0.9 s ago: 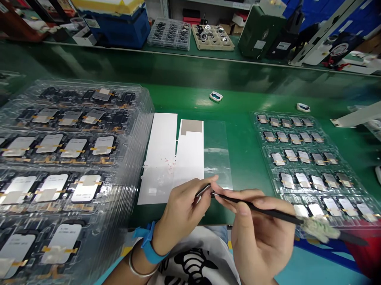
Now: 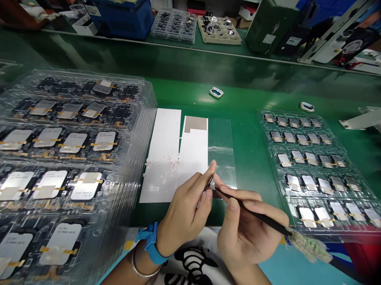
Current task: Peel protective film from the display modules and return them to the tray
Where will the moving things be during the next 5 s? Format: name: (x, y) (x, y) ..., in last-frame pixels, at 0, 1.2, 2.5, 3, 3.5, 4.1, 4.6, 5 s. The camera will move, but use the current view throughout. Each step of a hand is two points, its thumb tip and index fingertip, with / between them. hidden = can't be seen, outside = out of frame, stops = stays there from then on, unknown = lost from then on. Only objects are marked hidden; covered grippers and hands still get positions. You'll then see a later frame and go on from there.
black tweezers with taped handle: (271, 222) (264, 222) (268, 225) (298, 209) (288, 200) (280, 192) (271, 190) (271, 197)
display module with orange flex cable: (208, 184) (208, 182) (208, 186) (161, 150) (113, 113) (119, 111) stops
display module with orange flex cable: (104, 87) (104, 87) (104, 87) (104, 87) (99, 81) (93, 74) (227, 276) (226, 199)
left hand: (209, 191)/(217, 162) (210, 187)/(218, 160) (207, 187)/(219, 165) (200, 262)/(219, 230) (118, 106)/(120, 105) (105, 78)/(92, 75) (217, 278)/(221, 270) (226, 213)/(227, 212)
right hand: (228, 199)/(249, 206) (227, 200)/(246, 206) (226, 203)/(243, 209) (254, 191)/(286, 195) unknown

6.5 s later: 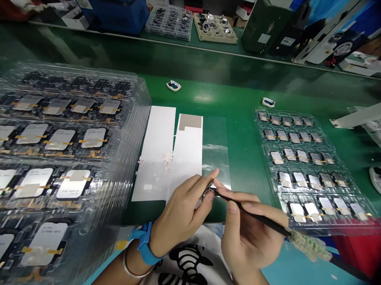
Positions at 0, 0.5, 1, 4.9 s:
black tweezers with taped handle: (271, 224) (268, 221) (266, 220) (257, 180)
display module with orange flex cable: (111, 106) (111, 106) (111, 106) (113, 131)
display module with orange flex cable: (207, 189) (206, 188) (207, 186) (41, 91)
clear plastic tray of display modules: (51, 154) (51, 154) (51, 154) outside
right hand: (232, 204)/(248, 210) (230, 202)/(246, 207) (227, 203)/(244, 207) (236, 177)/(236, 169)

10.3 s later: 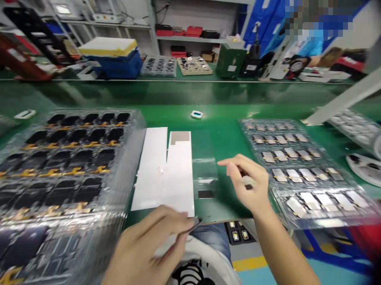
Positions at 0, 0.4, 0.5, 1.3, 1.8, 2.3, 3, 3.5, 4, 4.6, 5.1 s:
black tweezers with taped handle: (244, 174) (190, 160) (196, 157) (176, 191) (183, 171) (185, 160) (185, 167) (199, 128) (189, 130) (207, 141) (209, 170)
display module with orange flex cable: (193, 224) (174, 190) (175, 188) (158, 178) (160, 183) (161, 182) (162, 185) (182, 183) (186, 186) (167, 178) (170, 180)
clear film strip with black stickers: (205, 171) (205, 171) (200, 173) (199, 160) stops
left hand: (174, 233)/(182, 232) (174, 194)/(172, 183) (176, 191)/(180, 182) (164, 175)/(167, 174) (162, 177)/(166, 180) (163, 179)/(162, 182) (164, 178)/(163, 180) (183, 185)/(188, 181) (187, 188)/(192, 179) (169, 173)/(171, 173) (165, 174)/(170, 175)
right hand: (227, 162)/(219, 166) (188, 159)/(185, 147) (192, 157)/(190, 143) (174, 175)/(164, 169) (182, 170)/(171, 174) (163, 171)/(169, 180) (165, 175)/(167, 181) (190, 123)/(189, 136) (173, 134)/(180, 136) (187, 145)/(193, 146) (191, 171)/(194, 171)

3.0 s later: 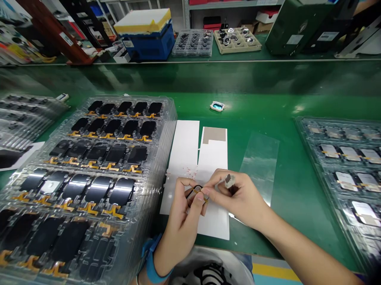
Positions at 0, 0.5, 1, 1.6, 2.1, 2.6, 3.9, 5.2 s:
black tweezers with taped handle: (230, 184) (249, 130) (230, 129) (281, 162) (276, 205) (274, 203) (309, 198) (304, 202)
display module with orange flex cable: (197, 198) (220, 199) (225, 203) (206, 191) (209, 195) (209, 196) (233, 220) (140, 237)
left hand: (200, 190)/(197, 190) (222, 203)/(227, 197) (225, 206)/(230, 194) (207, 187)/(209, 186) (203, 188)/(208, 189) (203, 187)/(206, 190) (244, 221)/(246, 226) (113, 267)/(115, 241)
right hand: (203, 189)/(206, 197) (238, 123)/(230, 137) (209, 132)/(216, 134) (242, 160)/(250, 161) (240, 194)/(248, 199) (239, 195)/(248, 199) (271, 193)/(274, 194) (268, 196)/(260, 197)

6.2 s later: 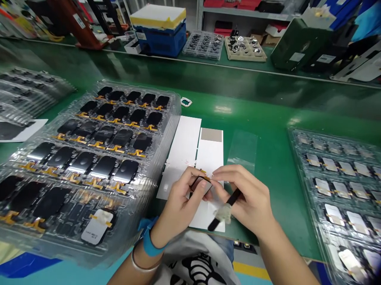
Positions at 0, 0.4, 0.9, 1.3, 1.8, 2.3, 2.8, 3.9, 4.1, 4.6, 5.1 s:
black tweezers with taped handle: (229, 204) (214, 205) (219, 168) (227, 167) (229, 170) (225, 166) (240, 125) (246, 135) (264, 137) (239, 145) (236, 141)
display module with orange flex cable: (201, 185) (198, 183) (196, 184) (195, 185) (197, 185) (198, 182) (210, 186) (210, 186) (204, 182) (205, 176) (205, 173)
white backing sheet with grey stickers: (210, 174) (210, 174) (210, 174) (210, 174) (210, 174) (210, 174) (210, 174) (210, 174) (209, 179) (205, 202) (214, 198)
left hand: (206, 181)/(209, 184) (205, 181)/(209, 182) (197, 177)/(196, 181) (197, 178)/(193, 180) (198, 180)/(198, 181) (201, 178)/(199, 179) (209, 187)/(211, 186) (210, 187)/(211, 188) (206, 181)/(206, 181) (206, 179)/(207, 178) (206, 175)/(208, 175)
right hand: (216, 183)/(213, 181) (217, 180)/(207, 177) (207, 170)/(201, 171) (202, 176)/(206, 182) (201, 179)/(204, 185) (211, 168)/(208, 177) (217, 126)/(225, 130) (226, 133)/(232, 137) (236, 135)/(240, 139) (222, 148)/(226, 150) (222, 148)/(226, 149)

